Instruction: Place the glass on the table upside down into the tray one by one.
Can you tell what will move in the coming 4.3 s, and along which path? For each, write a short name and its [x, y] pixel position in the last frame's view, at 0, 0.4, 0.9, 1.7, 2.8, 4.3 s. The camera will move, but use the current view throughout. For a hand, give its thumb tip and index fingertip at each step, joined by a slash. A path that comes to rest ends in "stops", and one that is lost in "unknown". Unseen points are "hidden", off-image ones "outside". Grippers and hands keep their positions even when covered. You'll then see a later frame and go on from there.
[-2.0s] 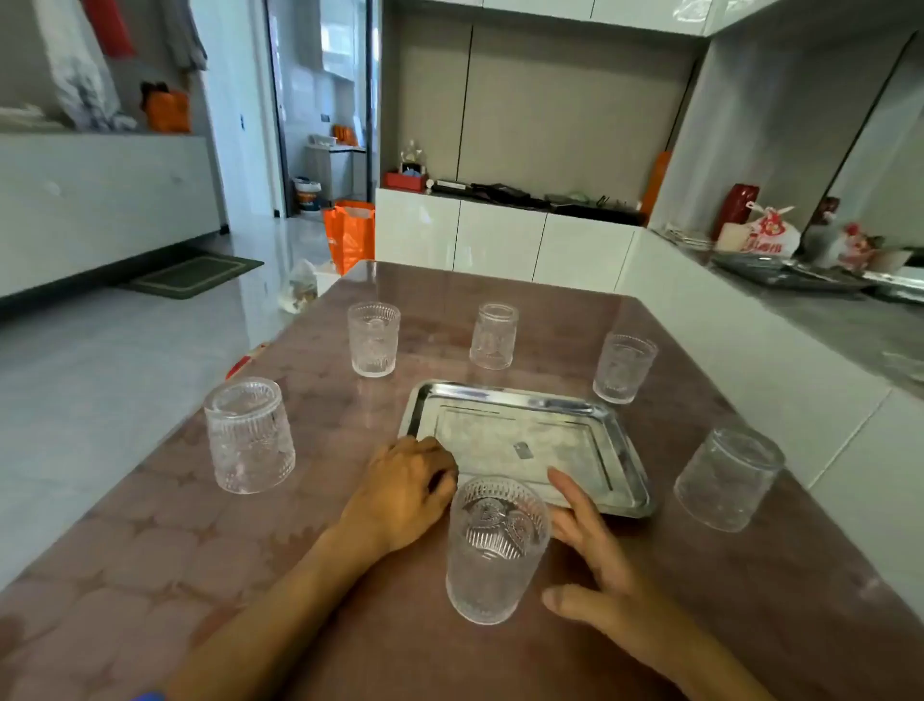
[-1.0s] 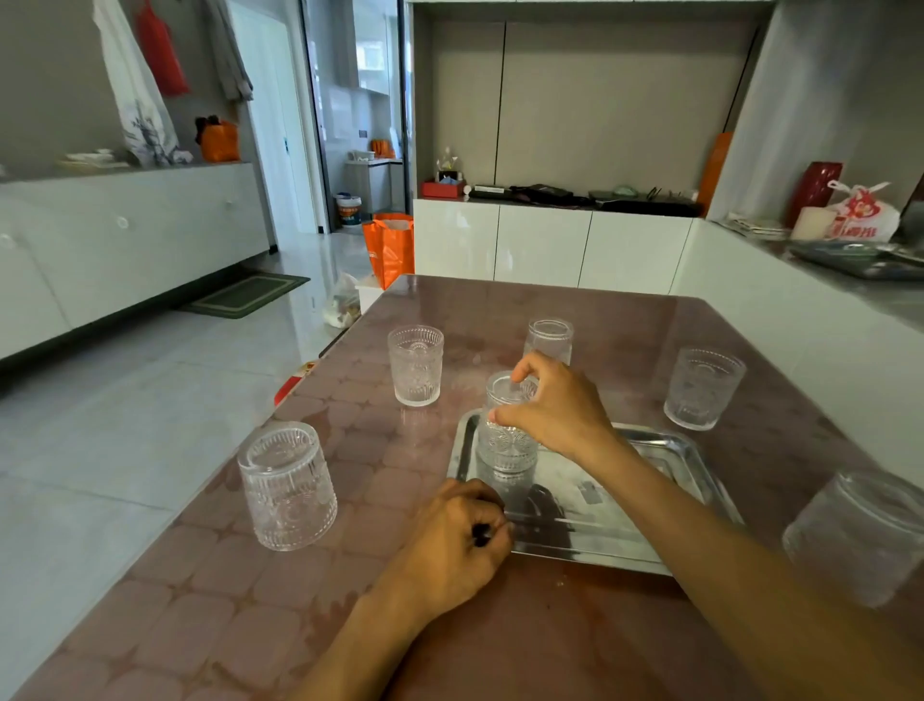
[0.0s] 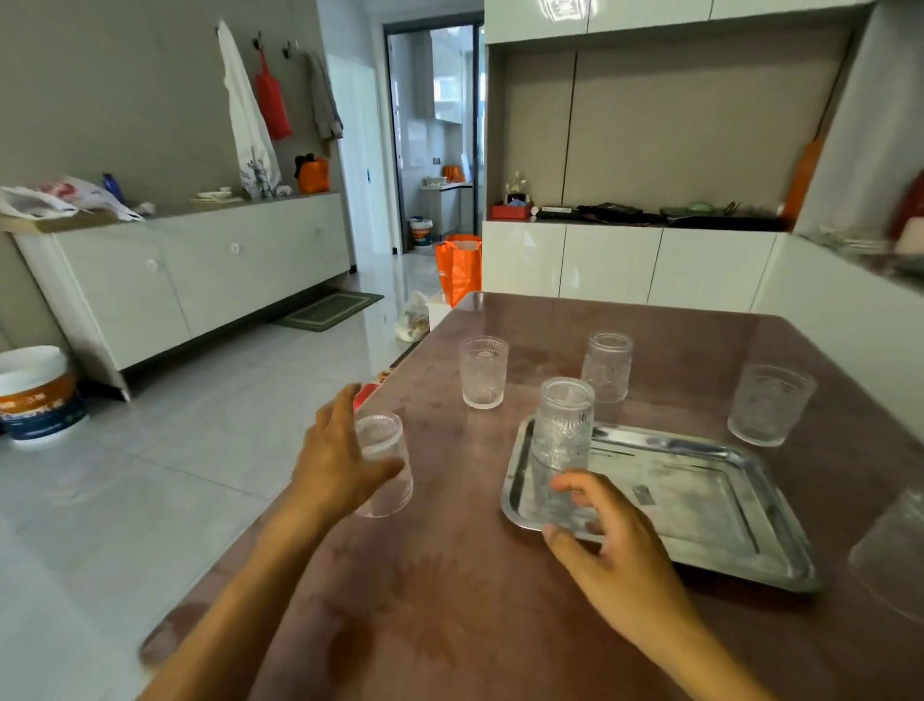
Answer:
clear ribbed glass: [381, 464] [468, 460] [669, 419] [628, 433] stops
clear ribbed glass: [895, 556] [895, 556] [895, 556] [895, 556] [748, 427] [696, 442]
left hand: [408, 457]/[366, 388] [511, 475]/[464, 384] [526, 465]/[518, 444] [523, 469]/[518, 452] [516, 459]/[519, 464] [509, 389]/[475, 370]
right hand: [543, 531]/[545, 497] [497, 541]/[524, 423] [646, 433]/[699, 384] [611, 448]/[647, 388] [716, 432]/[756, 380] [607, 529]/[614, 489]

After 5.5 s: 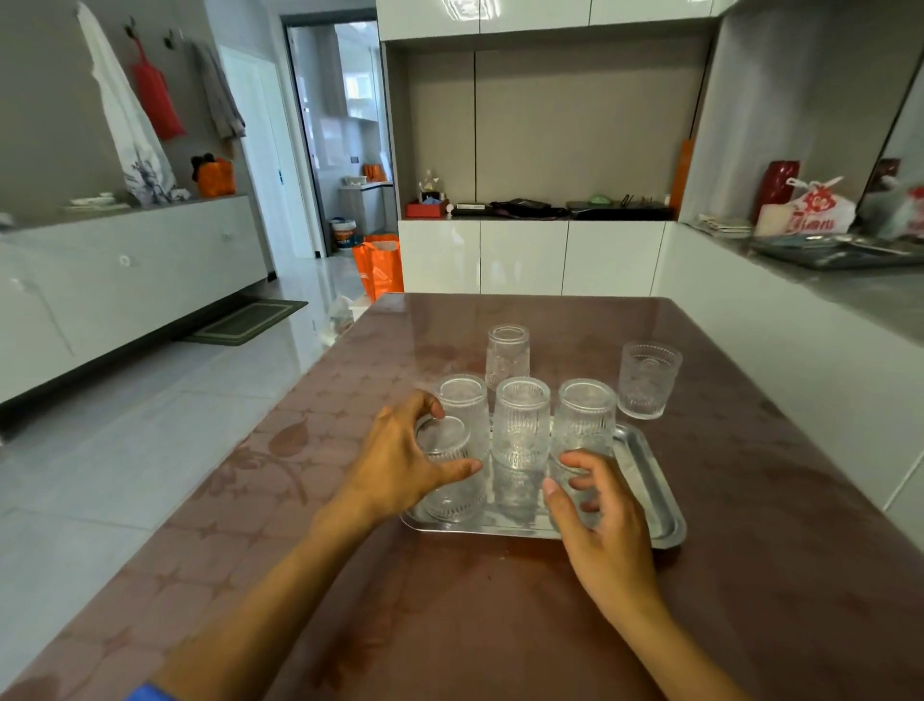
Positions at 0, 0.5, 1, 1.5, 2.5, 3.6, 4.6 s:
clear ribbed glass: [507, 357] [507, 357] [501, 355] [513, 327] [524, 470] stops
clear ribbed glass: [648, 380] [648, 380] [648, 380] [648, 380] [648, 380] [651, 379] [593, 473]
left hand: [483, 469]/[445, 423] [395, 401]/[403, 403] [365, 397]/[394, 389] [396, 409]/[415, 413] [394, 471]/[425, 446] [377, 414]/[394, 402] [400, 431]/[419, 424]
right hand: [546, 481]/[555, 463] [492, 519]/[499, 479] [491, 344]/[509, 309] [493, 317]/[513, 291] [504, 469]/[526, 430] [625, 397]/[660, 369] [582, 484]/[587, 430]

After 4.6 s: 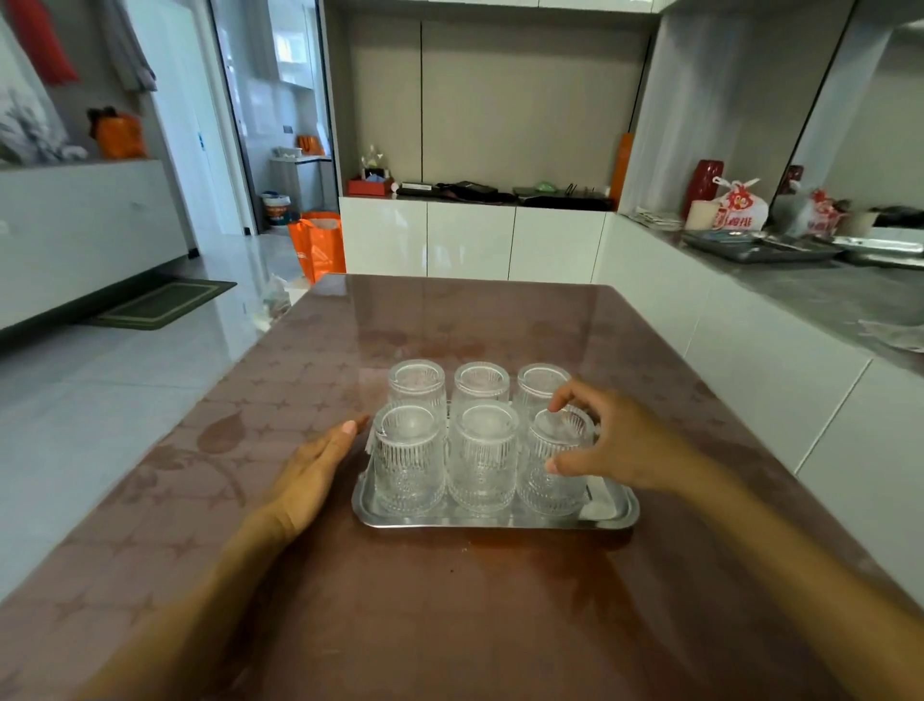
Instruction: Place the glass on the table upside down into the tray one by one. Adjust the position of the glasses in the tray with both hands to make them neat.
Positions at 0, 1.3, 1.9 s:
left hand: [353, 423]/[373, 415] [376, 493]/[391, 395] [420, 414]/[428, 371]
right hand: [545, 471]/[549, 417] [583, 497]/[573, 384] [467, 420]/[462, 374]

